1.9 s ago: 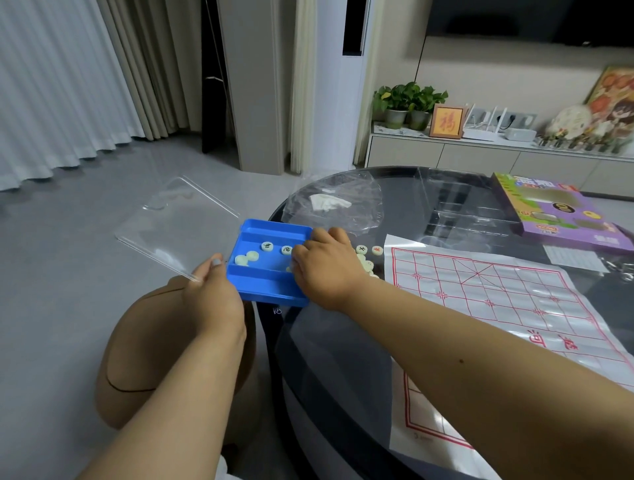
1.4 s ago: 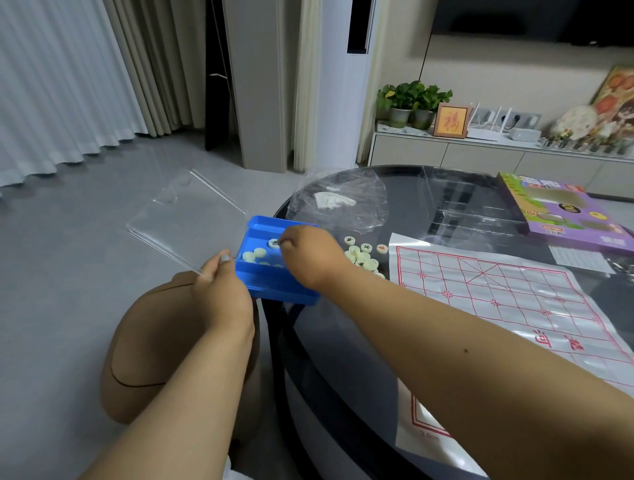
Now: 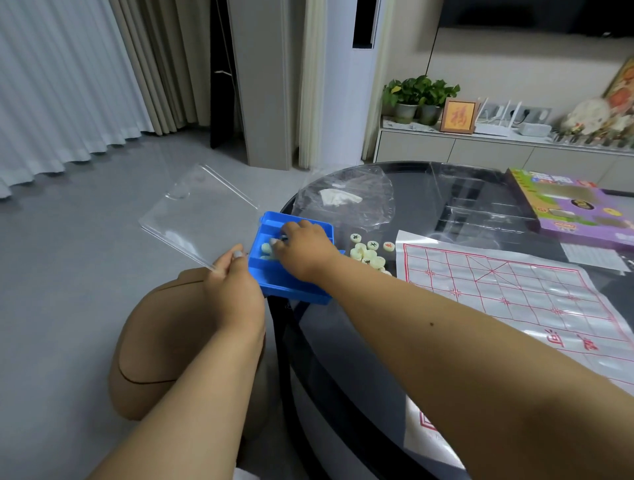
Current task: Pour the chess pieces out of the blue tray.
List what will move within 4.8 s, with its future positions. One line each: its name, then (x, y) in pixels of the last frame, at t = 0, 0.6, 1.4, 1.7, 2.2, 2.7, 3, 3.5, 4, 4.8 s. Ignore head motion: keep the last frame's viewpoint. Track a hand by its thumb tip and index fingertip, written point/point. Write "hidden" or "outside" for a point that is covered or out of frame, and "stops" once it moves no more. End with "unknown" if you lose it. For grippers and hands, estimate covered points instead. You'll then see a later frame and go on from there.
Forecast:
blue tray with clear lid: (287, 259) (283, 262) (280, 264) (280, 264) (280, 263) (279, 262) (268, 261) (270, 261) (275, 260) (277, 260)
left hand: (238, 250)/(240, 242) (226, 265)/(227, 259) (217, 270)/(224, 261) (220, 270)/(224, 259) (219, 266)/(222, 256) (223, 258)/(228, 253) (209, 259)/(215, 253) (212, 259)/(220, 257) (216, 257)/(224, 255) (219, 255)/(227, 254)
right hand: (277, 239)/(284, 239) (241, 251)/(251, 253) (229, 258)/(250, 266) (227, 258)/(250, 267) (236, 252)/(246, 259) (255, 230)/(270, 245) (325, 218)/(335, 222) (320, 239)/(324, 238) (347, 220)/(335, 232) (350, 239)/(331, 238)

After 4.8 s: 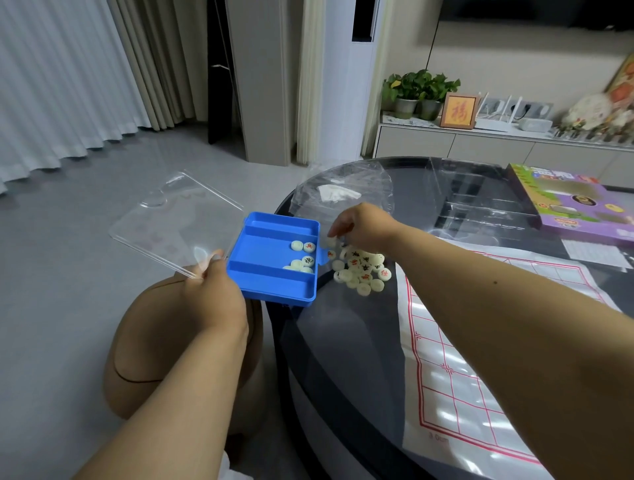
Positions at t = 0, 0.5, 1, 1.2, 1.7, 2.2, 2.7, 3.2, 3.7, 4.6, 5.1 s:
right hand: (348, 235)/(329, 235) (346, 227)/(330, 230) (345, 240)/(331, 239) (321, 235)/(306, 235) (309, 236)/(291, 239) (298, 235)/(285, 235) (239, 261)/(257, 264) (241, 246)/(272, 270) (281, 203)/(303, 232) (303, 223)/(321, 240) (261, 229)/(270, 258)

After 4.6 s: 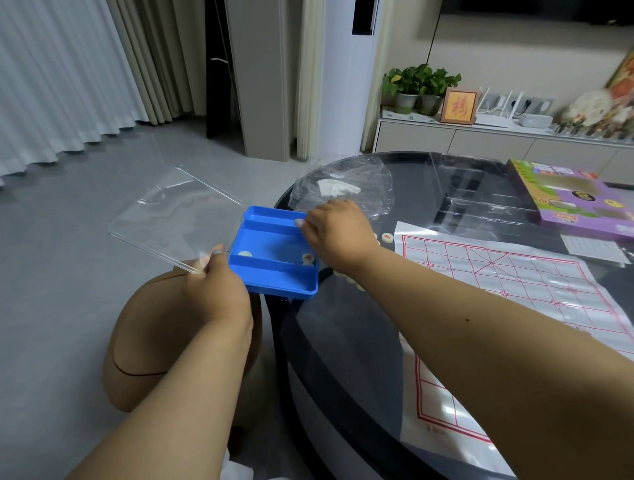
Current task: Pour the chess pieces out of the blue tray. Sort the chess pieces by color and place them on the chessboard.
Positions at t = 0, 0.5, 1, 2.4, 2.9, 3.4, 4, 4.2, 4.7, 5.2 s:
blue tray with clear lid: (274, 251) (273, 252) (275, 252) (285, 250) (277, 232) (329, 186) (364, 180) (363, 181) (367, 182) (369, 187)
left hand: (215, 251)/(221, 246) (216, 254)/(220, 245) (217, 254)/(220, 245) (221, 251)/(229, 243) (218, 237)/(231, 230) (301, 171)/(306, 182) (349, 160)/(352, 171) (351, 169)/(349, 181) (362, 197)/(386, 212) (350, 250)/(379, 253)
right hand: (302, 217)/(320, 235) (260, 223)/(269, 252) (269, 207)/(278, 246) (260, 246)/(236, 206) (264, 194)/(289, 228) (356, 142)/(356, 180) (411, 158)/(399, 189) (413, 163)/(398, 196) (406, 154)/(393, 198) (399, 183)/(354, 239)

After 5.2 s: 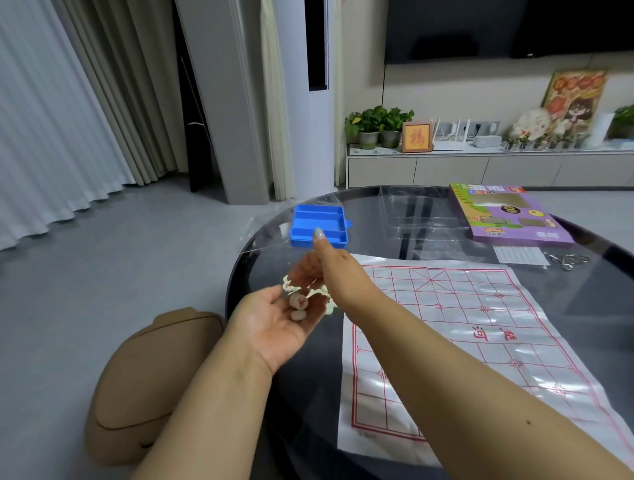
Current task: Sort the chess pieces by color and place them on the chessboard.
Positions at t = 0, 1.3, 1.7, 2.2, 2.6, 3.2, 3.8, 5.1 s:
round chess piece with red character: (298, 301) (323, 332) stops
round chess piece with black character: hidden (295, 317) (293, 311) (304, 329) stops
round chess piece with black character: hidden hidden (275, 333) (277, 309) (291, 320) (296, 325) stops
round chess piece with red character: hidden hidden hidden hidden hidden (319, 309) (324, 320) (324, 320)
left hand: (291, 287)/(315, 286) (291, 313)/(296, 321) (288, 312)/(300, 316) (278, 310)/(276, 301) (286, 314)/(289, 310) (296, 303)/(295, 288) (296, 290)/(298, 294) (283, 298)/(287, 287)
right hand: (317, 228)/(291, 278) (298, 315)/(291, 300) (292, 306)/(298, 312) (301, 321)/(309, 323) (327, 307)/(319, 303) (314, 309)/(314, 305) (312, 301)/(308, 292) (302, 285)/(291, 274)

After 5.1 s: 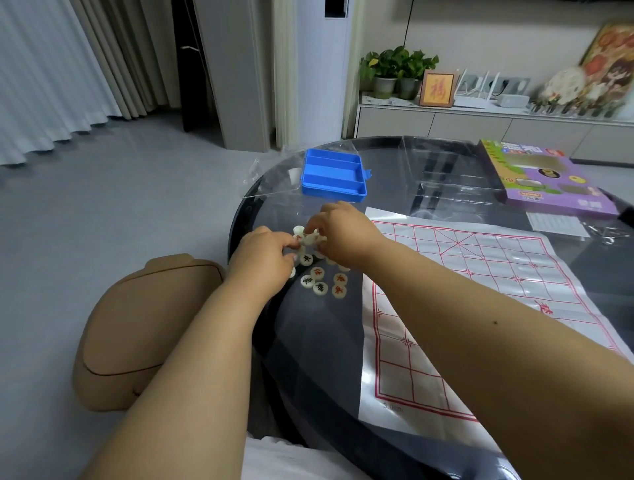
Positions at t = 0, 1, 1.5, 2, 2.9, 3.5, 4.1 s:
left hand: (294, 251)/(298, 240) (281, 240)/(287, 251) (278, 233)/(282, 233) (279, 233)/(283, 236) (333, 254)/(326, 243) (321, 257)/(331, 245) (316, 241)/(318, 236)
right hand: (316, 238)/(304, 225) (305, 230)/(307, 235) (306, 226)/(301, 221) (300, 224)/(299, 226) (349, 243)/(344, 235) (358, 234)/(353, 238) (350, 229)/(345, 220)

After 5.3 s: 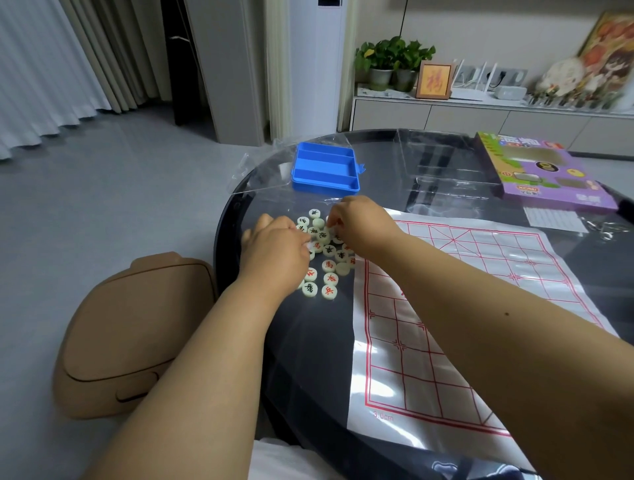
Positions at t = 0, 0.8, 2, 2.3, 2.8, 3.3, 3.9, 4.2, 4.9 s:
left hand: (304, 237)/(307, 229) (301, 231)/(303, 226) (301, 234)/(310, 226) (282, 223)/(289, 219) (270, 218)/(277, 214) (273, 219)/(279, 216) stops
right hand: (338, 225)/(330, 220) (331, 226)/(336, 229) (337, 220)/(328, 219) (334, 217)/(316, 214) (319, 213)/(317, 209) (332, 210)/(335, 220) (347, 219)/(349, 219) (337, 227)/(346, 224) (352, 216)/(353, 218)

